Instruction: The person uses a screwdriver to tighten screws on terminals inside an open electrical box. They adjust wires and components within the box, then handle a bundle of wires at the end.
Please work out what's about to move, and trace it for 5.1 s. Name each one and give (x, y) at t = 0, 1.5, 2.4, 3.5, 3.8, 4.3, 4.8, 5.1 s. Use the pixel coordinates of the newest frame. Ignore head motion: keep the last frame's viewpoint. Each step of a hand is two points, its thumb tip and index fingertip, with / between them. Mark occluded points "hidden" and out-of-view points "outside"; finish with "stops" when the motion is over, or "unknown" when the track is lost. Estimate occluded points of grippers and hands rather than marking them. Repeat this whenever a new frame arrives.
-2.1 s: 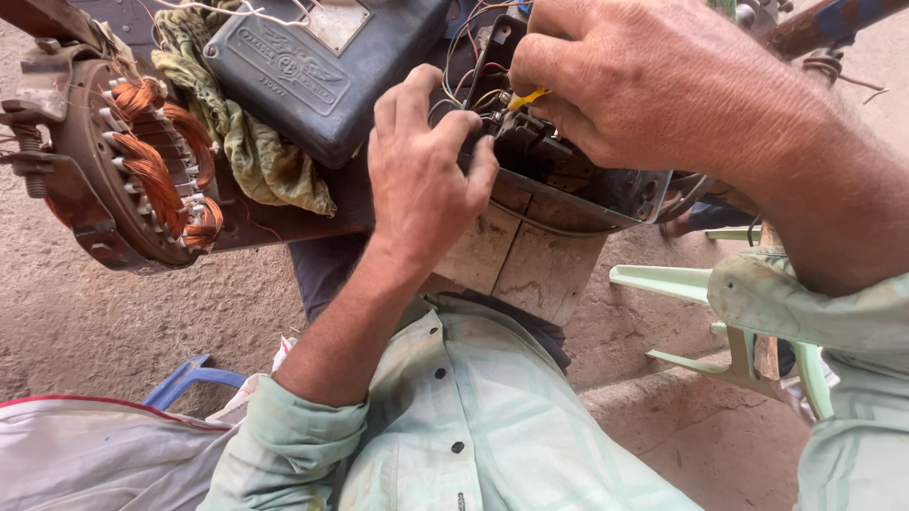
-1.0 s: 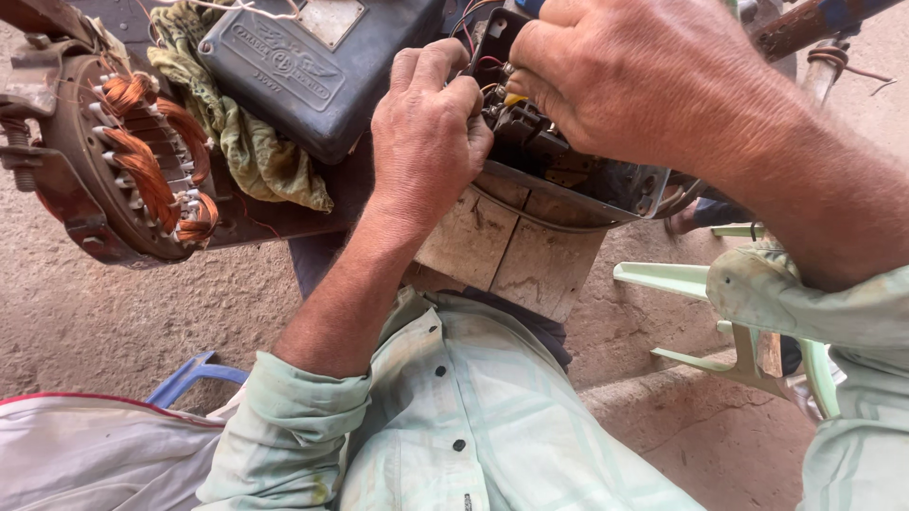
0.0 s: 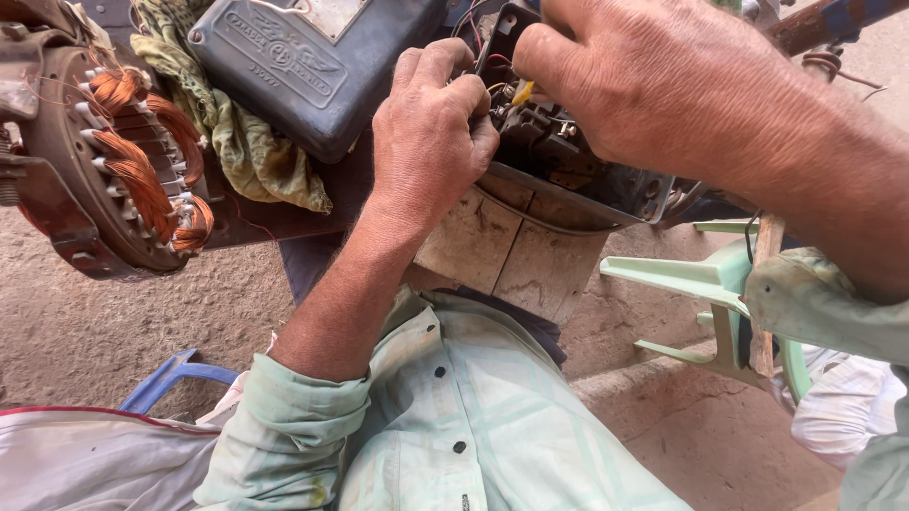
small yellow screwdriver: (523, 92) (506, 92) hidden hidden hidden (637, 200) (638, 216) (704, 220)
open black electrical box with contactor: (568, 150) (569, 153) (563, 165) (544, 170) (564, 165) (577, 123) (589, 119) (596, 117)
left hand: (482, 118)/(475, 113) (485, 119)/(477, 101) (482, 118)/(472, 102) (477, 113)/(466, 101) (476, 116)/(465, 109) (461, 150)/(470, 113) (480, 164)/(479, 121) (484, 132)/(482, 94)
right hand: (554, 78)/(544, 59) (543, 72)/(572, 60) (533, 92)/(544, 69) (529, 97)/(540, 82) (510, 83)/(523, 53) (653, 209)/(675, 203) (651, 228)/(661, 225) (709, 238)/(717, 223)

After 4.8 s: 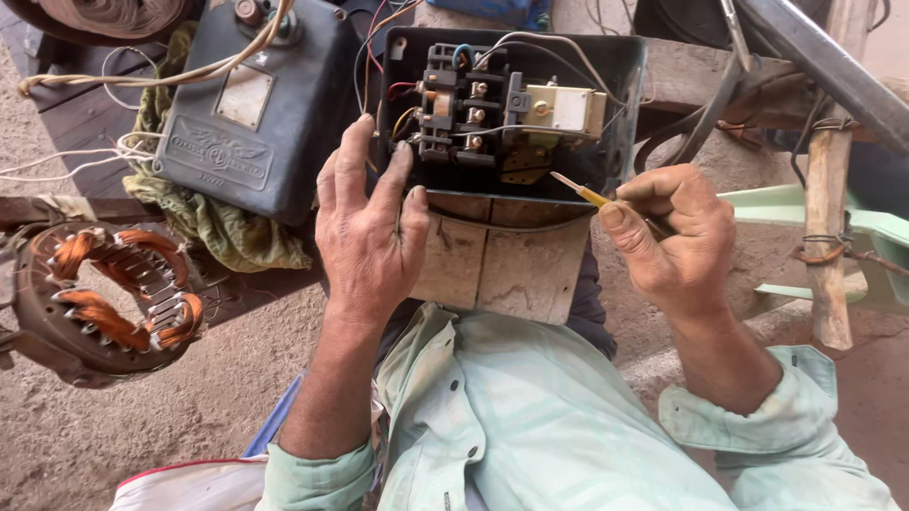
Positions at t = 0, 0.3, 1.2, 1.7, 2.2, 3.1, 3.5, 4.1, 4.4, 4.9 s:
small yellow screwdriver: (599, 200) (676, 187) (677, 129) (676, 134) (673, 169) (619, 72) outside (518, 12) (516, 25) (512, 5)
open black electrical box with contactor: (511, 116) (515, 113) (518, 92) (528, 100) (516, 105) (530, 117) (525, 113) (531, 114) (527, 115) (524, 116)
left hand: (416, 195)/(406, 154) (404, 168)/(389, 134) (416, 112)/(405, 106) (412, 86)/(414, 69) (421, 103)/(420, 69) (486, 89)/(475, 76) (479, 74)/(462, 55) (474, 83)/(476, 57) (472, 92)/(468, 63) (464, 84)/(461, 14)
right hand: (612, 212)/(634, 201) (681, 210)/(698, 185) (674, 163)/(680, 144) (670, 170)/(672, 145) (641, 177)/(665, 149) (597, 82)/(610, 72) (562, 4)/outside (523, 19)/(517, 8) (522, 40)/(500, 14) (510, 21)/(503, 8)

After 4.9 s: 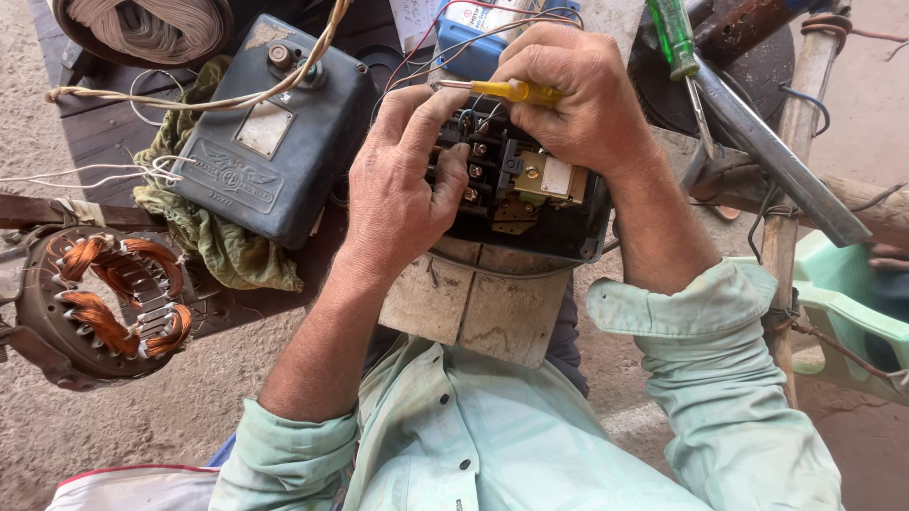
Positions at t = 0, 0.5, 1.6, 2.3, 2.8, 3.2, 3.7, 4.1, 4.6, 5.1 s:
small yellow screwdriver: (508, 89) (491, 85) (687, 166) (677, 192) (651, 182) (759, 169) (666, 80) (600, 57) (585, 55) (585, 55)
open black electrical box with contactor: (511, 182) (511, 178) (494, 175) (488, 180) (490, 178) (499, 173) (509, 164) (509, 164) (504, 160) (495, 167)
left hand: (460, 150)/(463, 95) (460, 149)/(470, 101) (456, 145)/(466, 111) (462, 137)/(472, 116) (490, 125)/(483, 100) (390, 171)/(381, 121) (370, 256)/(349, 231) (363, 256)/(343, 233) (389, 181)/(337, 124) (372, 177)/(332, 116)
right hand: (506, 101)/(500, 92) (513, 107)/(493, 94) (624, 155)/(627, 158) (626, 185)/(631, 162) (622, 189)/(618, 154) (702, 163)/(694, 153) (700, 105)/(710, 61) (656, 92)/(655, 37) (626, 84)/(633, 52) (627, 88)/(636, 43)

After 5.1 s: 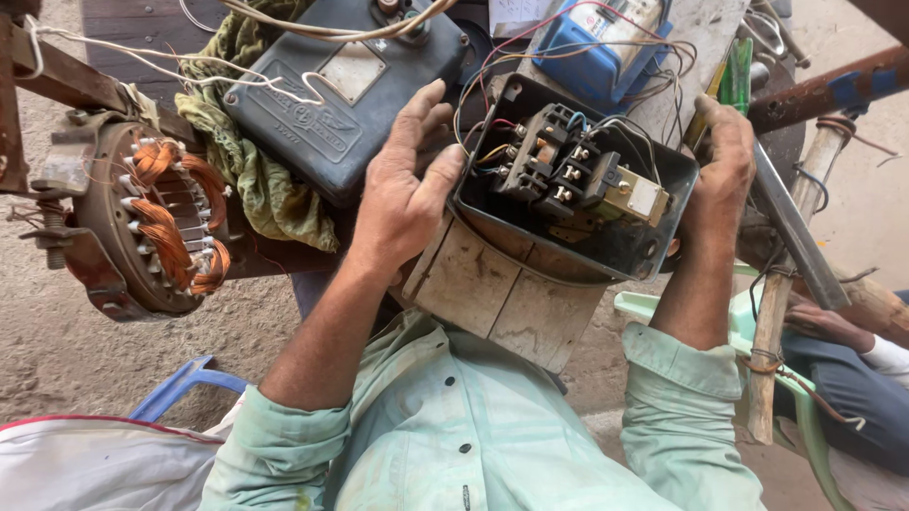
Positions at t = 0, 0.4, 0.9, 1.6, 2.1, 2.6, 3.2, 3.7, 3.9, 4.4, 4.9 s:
green-handled screwdriver: (739, 85) (739, 85) (739, 85) (739, 85) (739, 85) (740, 100) outside hidden hidden hidden hidden
left hand: (457, 156)/(434, 83) (439, 206)/(434, 156) (421, 212)/(419, 190) (428, 211)/(426, 195) (438, 210)/(437, 184) (433, 209)/(430, 182) (432, 202)/(427, 174) (417, 210)/(410, 196) (414, 207)/(407, 194) (427, 218)/(425, 192) (368, 176)/(337, 135)
right hand: (687, 135)/(705, 98) (707, 148)/(722, 116) outside (780, 280)/(806, 253) (709, 266)/(719, 218) (717, 182)/(736, 130) outside unknown

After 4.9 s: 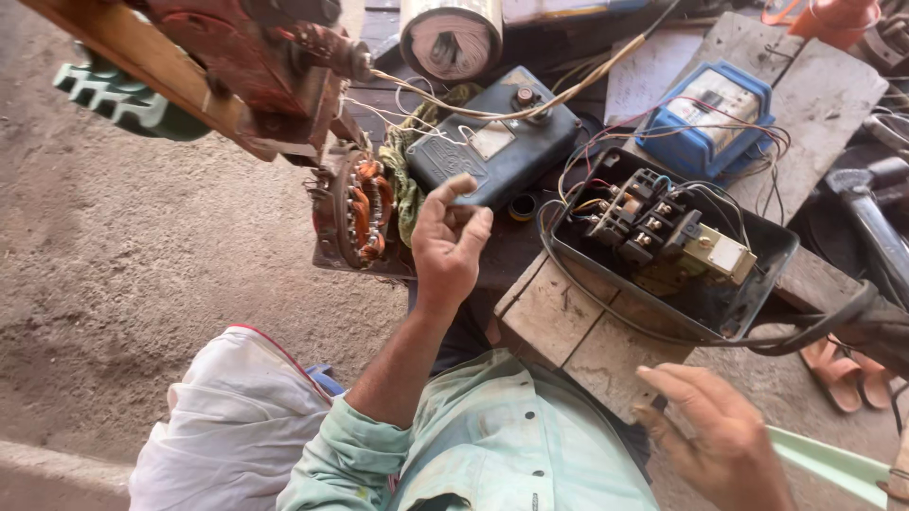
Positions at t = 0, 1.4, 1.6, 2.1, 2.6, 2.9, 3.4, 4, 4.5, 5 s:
twisted beige two-wire cable: (547, 106) (574, 278) (605, 321) (573, 307) (612, 364) (581, 402) (599, 380) (605, 344) (590, 365) (588, 371)
left hand: (487, 212)/(472, 181) (546, 263)/(548, 240) (593, 334)/(607, 316) (637, 404)/(640, 381) (461, 287)/(477, 254) (474, 278)/(498, 271) (575, 401)/(592, 398) (602, 347)/(602, 320) (582, 334)/(586, 324) (574, 345)/(578, 332)
right hand: (639, 417)/(648, 375) (638, 412)/(652, 393) (643, 406)/(665, 382) (547, 336)/(558, 295) (644, 393)/(645, 375) (635, 429)/(630, 402) (638, 343)/(641, 304) (558, 369)/(566, 345) (650, 350)/(634, 327) (662, 339)/(620, 337)

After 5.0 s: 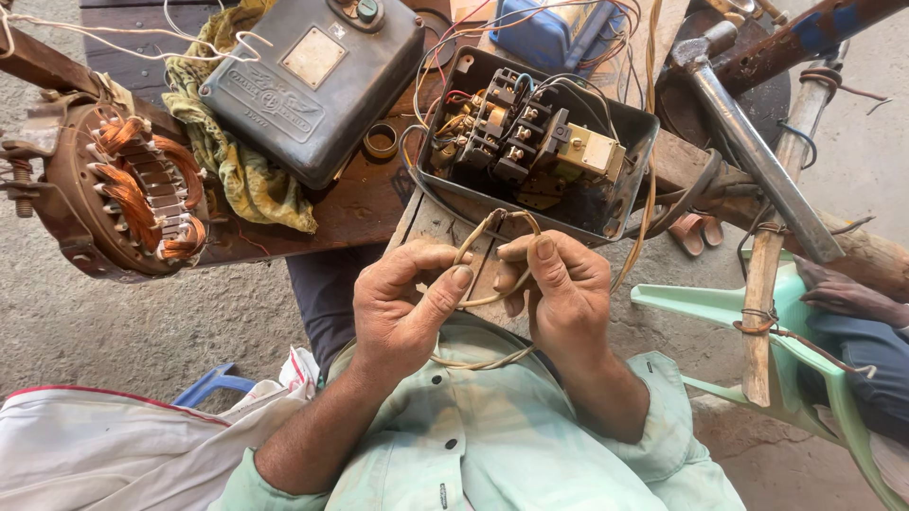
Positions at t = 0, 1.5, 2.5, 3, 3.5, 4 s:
twisted beige two-wire cable: (483, 301) (448, 280) (396, 163) (428, 192) (422, 241) (446, 278)
left hand: (463, 279)/(464, 264) (429, 291)/(443, 293) (397, 171)/(394, 157) (418, 169)/(388, 190) (385, 224)/(410, 195) (432, 286)/(414, 242)
right hand: (547, 248)/(508, 256) (461, 274)/(456, 242) (519, 295)/(526, 280) (457, 293)/(465, 263) (447, 229)/(461, 215) (458, 276)/(478, 253)

